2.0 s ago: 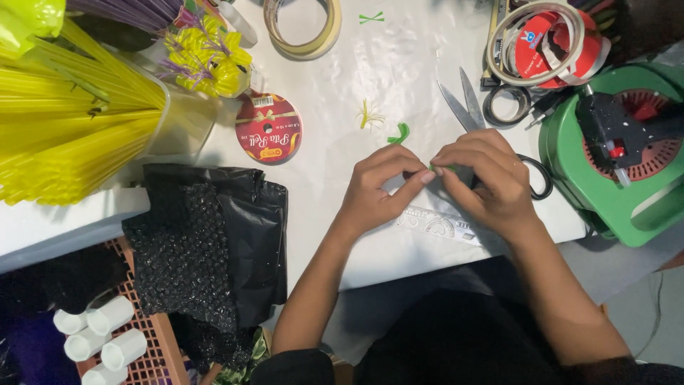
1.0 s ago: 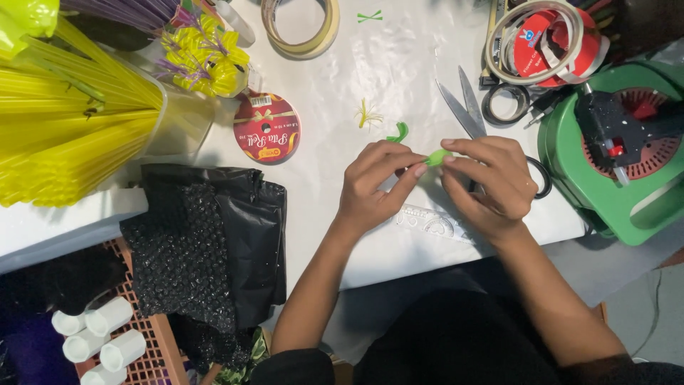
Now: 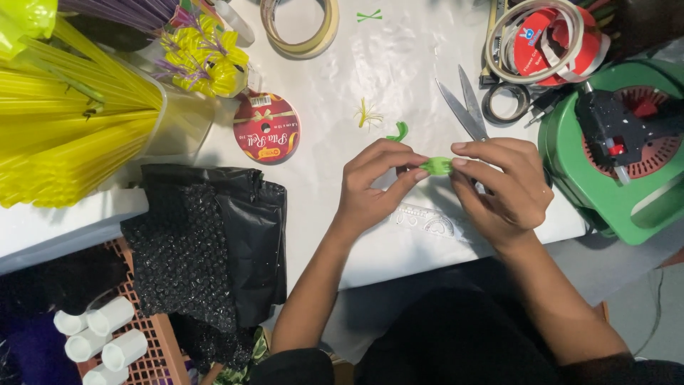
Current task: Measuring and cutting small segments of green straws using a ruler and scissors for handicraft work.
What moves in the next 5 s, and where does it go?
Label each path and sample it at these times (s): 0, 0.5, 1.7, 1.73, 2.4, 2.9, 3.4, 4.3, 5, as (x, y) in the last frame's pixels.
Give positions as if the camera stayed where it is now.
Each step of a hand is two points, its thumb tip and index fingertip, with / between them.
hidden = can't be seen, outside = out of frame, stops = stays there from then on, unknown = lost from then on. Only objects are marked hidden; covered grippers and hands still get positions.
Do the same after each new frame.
small fringed green straw piece: (435, 166) (439, 187) (437, 181) (436, 182) (433, 185) (430, 171) (422, 172) (411, 154) (424, 169)
clear plastic ruler: (433, 222) (433, 222) (433, 222) (433, 222) (433, 222) (433, 222) (433, 222) (422, 215) (466, 177)
left hand: (426, 171)/(428, 158) (432, 187)/(435, 173) (426, 179)/(430, 168) (426, 180)/(430, 169) (424, 180)/(427, 174) (421, 172)/(423, 171) (429, 179)/(430, 167) (409, 154)/(409, 146) (438, 170)/(437, 164)
right hand: (448, 158)/(451, 162) (446, 162)/(450, 167) (441, 183)/(442, 160) (441, 183)/(442, 160) (437, 183)/(438, 166) (449, 162)/(443, 169) (448, 165)/(438, 172) (412, 222)/(418, 198) (443, 167)/(463, 150)

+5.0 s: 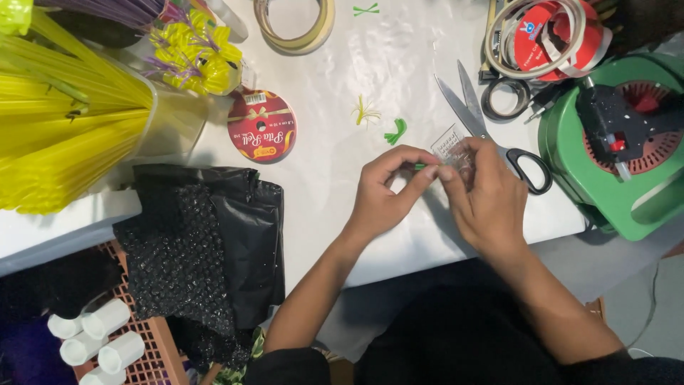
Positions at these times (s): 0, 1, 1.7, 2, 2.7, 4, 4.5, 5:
small fringed green straw piece: (423, 167) (429, 165) (434, 174) (429, 174) (427, 175) (427, 176) (441, 180) (427, 176)
clear plastic ruler: (466, 174) (493, 219) (462, 184) (460, 190) (460, 191) (465, 213) (475, 234) (460, 196)
left hand: (438, 168)/(437, 161) (425, 167)/(424, 162) (437, 177)/(439, 170) (436, 176)/(438, 173) (434, 177)/(437, 174) stops
right hand: (443, 165)/(463, 147) (484, 152)/(461, 194) (455, 162)/(452, 173) (449, 164)/(441, 184) (446, 166)/(448, 185) (448, 170)/(437, 192) (466, 155)/(447, 204) (447, 171)/(444, 192)

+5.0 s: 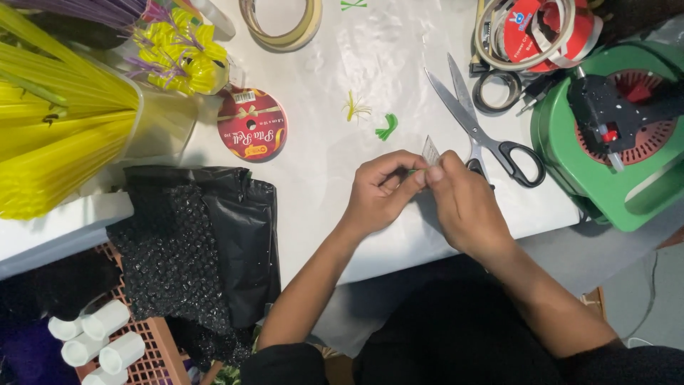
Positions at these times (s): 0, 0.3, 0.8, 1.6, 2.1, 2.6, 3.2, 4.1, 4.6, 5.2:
small fringed green straw piece: (419, 171) (431, 174) (435, 169) (434, 172) (437, 171) (439, 170) (438, 165) (435, 177) (445, 181) (438, 182)
clear plastic ruler: (452, 190) (467, 228) (494, 193) (489, 191) (492, 190) (489, 194) (486, 178) (473, 189) (457, 186) (458, 191)
left hand: (424, 175)/(428, 173) (424, 173)/(429, 173) (435, 180)/(437, 165) (434, 172)/(434, 158) (437, 173)/(441, 163) (433, 172)/(439, 167) (436, 176)/(443, 169) (434, 188)/(436, 177) (439, 188)/(439, 186) (438, 187)/(441, 190)
right hand: (439, 165)/(437, 187) (466, 143)/(445, 197) (443, 174)/(440, 158) (446, 172)/(449, 177) (452, 165)/(456, 174) (460, 160)/(447, 168) (447, 157)/(451, 133) (473, 162)/(447, 172) (480, 161)/(443, 177) (448, 167)/(441, 192)

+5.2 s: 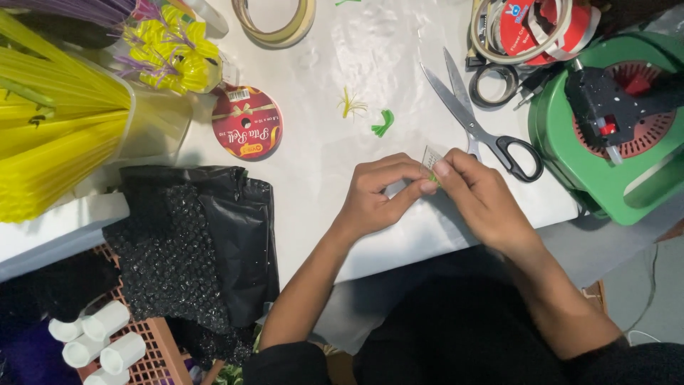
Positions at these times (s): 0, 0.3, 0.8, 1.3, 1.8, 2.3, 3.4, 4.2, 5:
small fringed green straw piece: (434, 178) (437, 192) (439, 189) (435, 197) (436, 191) (438, 198) (427, 169) (432, 164) (424, 162)
clear plastic ruler: (454, 187) (459, 228) (453, 200) (460, 232) (446, 207) (467, 243) (442, 170) stops
left hand: (433, 183)/(436, 186) (434, 191)/(438, 195) (433, 193)/(440, 192) (433, 196)/(439, 198) (431, 195)/(440, 192) (436, 198)/(442, 201) (415, 168)/(429, 154) (427, 171)/(427, 164) (411, 158)/(418, 150)
right hand: (443, 162)/(438, 187) (435, 169)/(427, 201) (463, 162)/(444, 194) (436, 176)/(435, 220) (449, 175)/(421, 199) (439, 178)/(446, 219) (442, 161)/(425, 152) (442, 153)/(433, 147) (428, 149)/(419, 146)

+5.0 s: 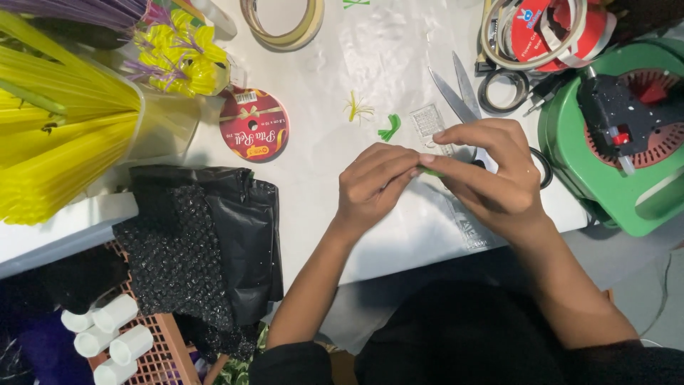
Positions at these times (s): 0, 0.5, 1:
right hand: (433, 159)/(424, 156) (434, 165)/(430, 167) (414, 179)/(426, 150)

